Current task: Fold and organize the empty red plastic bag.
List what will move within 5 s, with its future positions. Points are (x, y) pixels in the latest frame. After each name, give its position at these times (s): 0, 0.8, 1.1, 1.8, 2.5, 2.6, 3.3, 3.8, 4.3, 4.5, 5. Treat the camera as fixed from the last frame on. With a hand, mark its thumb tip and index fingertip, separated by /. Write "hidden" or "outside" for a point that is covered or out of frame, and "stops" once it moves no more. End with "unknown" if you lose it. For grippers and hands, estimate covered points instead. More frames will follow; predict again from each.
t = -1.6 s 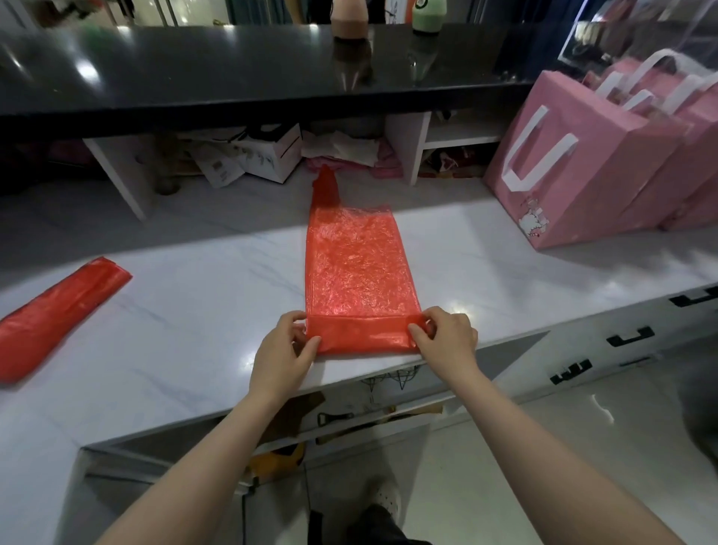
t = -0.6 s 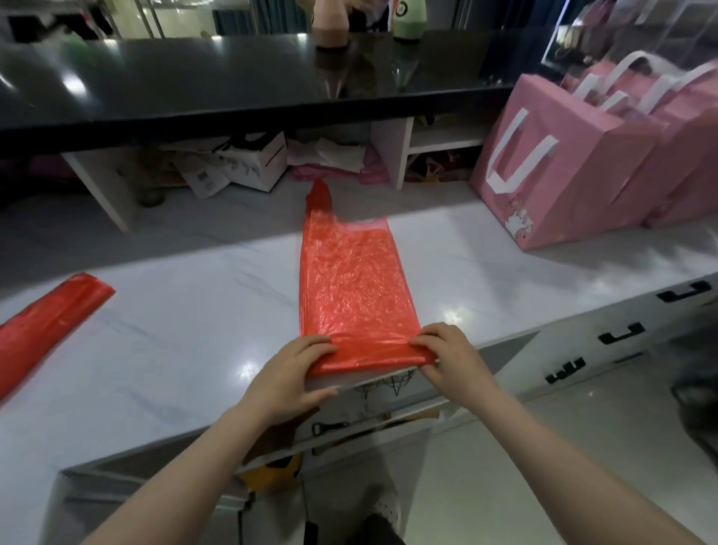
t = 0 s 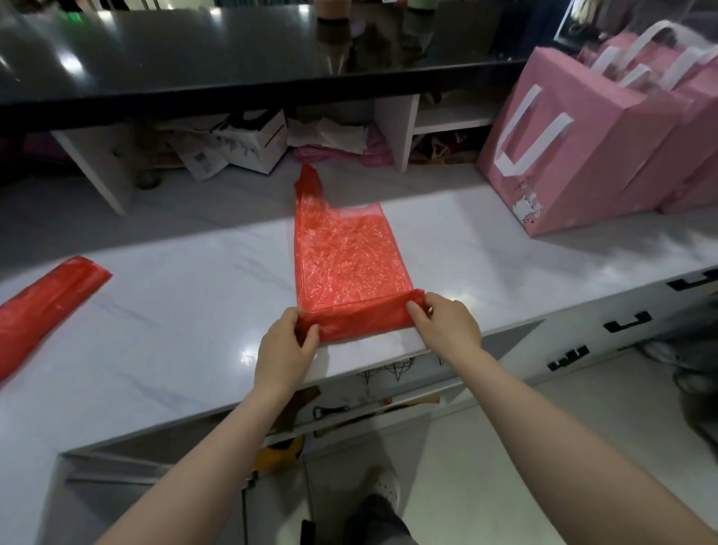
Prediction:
red plastic bag with handles: (350, 270) (362, 273) (365, 277) (361, 272) (364, 288) (367, 296) (356, 315) (355, 333) (356, 348) stops
left hand: (315, 324)/(311, 318) (345, 345)/(339, 307) (346, 364)/(336, 316) (319, 317)/(310, 292) (347, 359)/(340, 310) (348, 374)/(340, 316) (316, 346)/(318, 313) (305, 343)/(304, 353) (313, 362)/(306, 335) (321, 376)/(313, 347) (303, 356)/(317, 330)
right hand: (409, 299)/(419, 315) (409, 357)/(412, 314) (431, 339)/(423, 324) (416, 297)/(433, 317) (421, 361)/(414, 321) (433, 355)/(416, 331) (406, 353)/(406, 327) (413, 327)/(419, 319) (417, 376)/(406, 344) (417, 344)/(411, 350) (405, 369)/(396, 339)

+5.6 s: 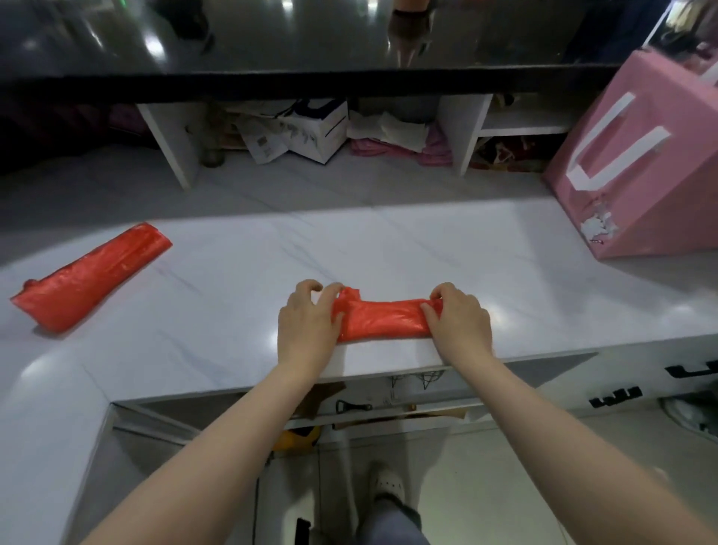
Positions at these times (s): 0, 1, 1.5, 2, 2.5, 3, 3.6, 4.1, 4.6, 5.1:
red plastic bag with handles: (383, 319) (199, 266) (94, 268) (101, 273) (220, 241) (588, 300) outside outside outside outside
left hand: (335, 315)/(337, 287) (162, 286)/(165, 282) (59, 289)/(58, 282) (107, 299)/(70, 264) (173, 260)/(188, 248) (522, 298)/(560, 279) outside outside outside outside
right hand: (426, 299)/(434, 298) (218, 242)/(218, 243) (114, 234)/(108, 233) (121, 277)/(111, 238) (264, 247)/(236, 232) (610, 353)/(630, 314) outside outside outside outside

